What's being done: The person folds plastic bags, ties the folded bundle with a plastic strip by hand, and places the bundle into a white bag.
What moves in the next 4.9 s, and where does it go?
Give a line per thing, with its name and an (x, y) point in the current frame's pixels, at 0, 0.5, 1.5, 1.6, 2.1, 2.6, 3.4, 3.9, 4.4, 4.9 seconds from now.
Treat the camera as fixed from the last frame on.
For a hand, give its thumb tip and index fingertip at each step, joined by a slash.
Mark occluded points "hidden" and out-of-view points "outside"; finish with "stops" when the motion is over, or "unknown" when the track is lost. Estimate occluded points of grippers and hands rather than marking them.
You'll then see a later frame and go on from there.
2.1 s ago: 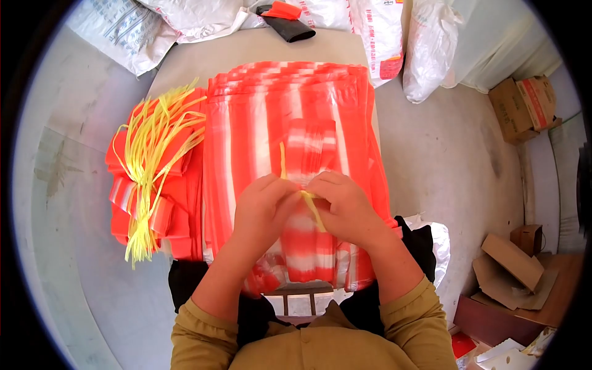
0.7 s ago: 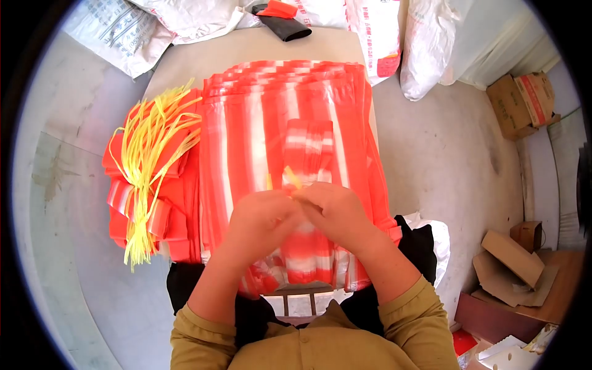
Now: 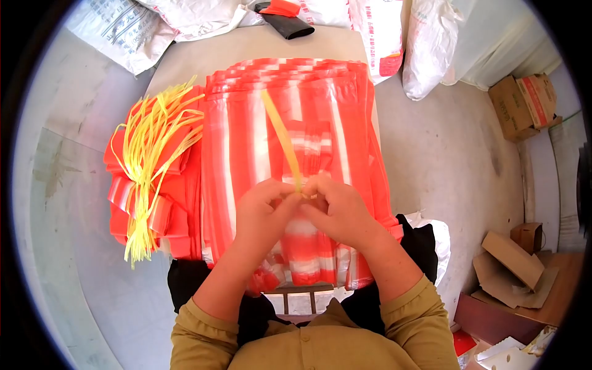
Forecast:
yellow plastic tie strip: (299, 188) (303, 193) (301, 200) (301, 200) (304, 200) (298, 197) (300, 193) (306, 180) (301, 183) (302, 186)
left hand: (296, 197)/(295, 194) (297, 200)/(296, 193) (283, 192)/(280, 185) (278, 188)/(273, 176) (289, 210)/(284, 193) (280, 197)/(294, 190) (281, 195)/(284, 185) (291, 202)/(277, 179) stops
right hand: (306, 206)/(303, 192) (308, 196)/(299, 184) (315, 212)/(309, 206) (323, 207)/(316, 195) (329, 207)/(330, 172) (318, 197)/(327, 161) (321, 195)/(325, 167) (327, 187)/(330, 175) (319, 193)/(322, 179) (313, 198)/(318, 185)

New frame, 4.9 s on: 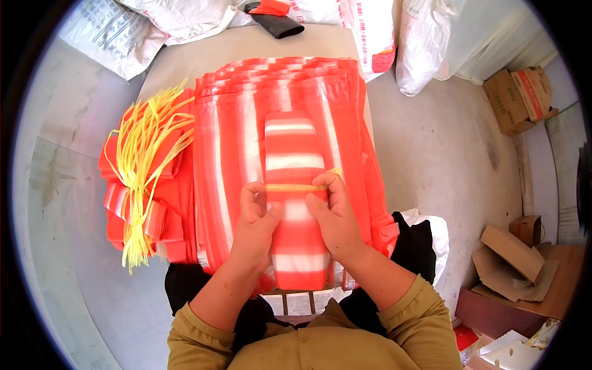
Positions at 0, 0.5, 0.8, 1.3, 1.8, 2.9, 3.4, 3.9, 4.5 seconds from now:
folded bundle of red and white striped bags: (295, 198) (297, 198) (303, 197) (343, 189) (334, 195) (398, 179) (486, 243) (416, 277) (405, 263)
yellow plastic tie strip: (294, 187) (297, 189) (303, 188) (340, 192) hidden (397, 165) (485, 244) (418, 276) (407, 263)
left hand: (280, 204)/(267, 184) (280, 203)/(268, 185) (294, 209)/(280, 184) (323, 244)/(315, 201) (319, 234)/(310, 207) (290, 196)/(278, 158) (282, 188)/(280, 153) stops
right hand: (306, 199)/(310, 185) (304, 198)/(309, 184) (315, 186)/(325, 159) (356, 163)/(382, 136) (322, 197)/(320, 172) (403, 185)/(419, 145) (479, 257)/(488, 238) (418, 287)/(422, 273) (386, 275)/(388, 272)

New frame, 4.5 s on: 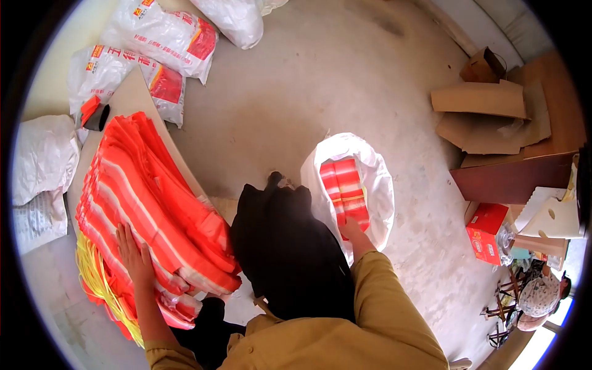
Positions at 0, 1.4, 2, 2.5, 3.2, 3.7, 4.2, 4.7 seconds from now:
stack of flat red and white striped bags: (148, 213) (148, 213) (148, 213) (148, 213) (144, 223) (145, 221) (145, 221) (135, 235)
left hand: (142, 242)/(126, 224) (141, 248)/(124, 228) (133, 277)/(116, 261) (128, 273)/(114, 256) (118, 273)/(105, 260) (115, 295)/(118, 285) (122, 296)/(120, 283) (141, 333)/(146, 324)
right hand: (336, 224)/(340, 218) (341, 174)/(342, 165) (149, 255)/(127, 239) (152, 249)/(128, 239) (136, 276)/(140, 272) (141, 241)/(148, 250) (135, 240)/(140, 247) (149, 288)/(141, 288)

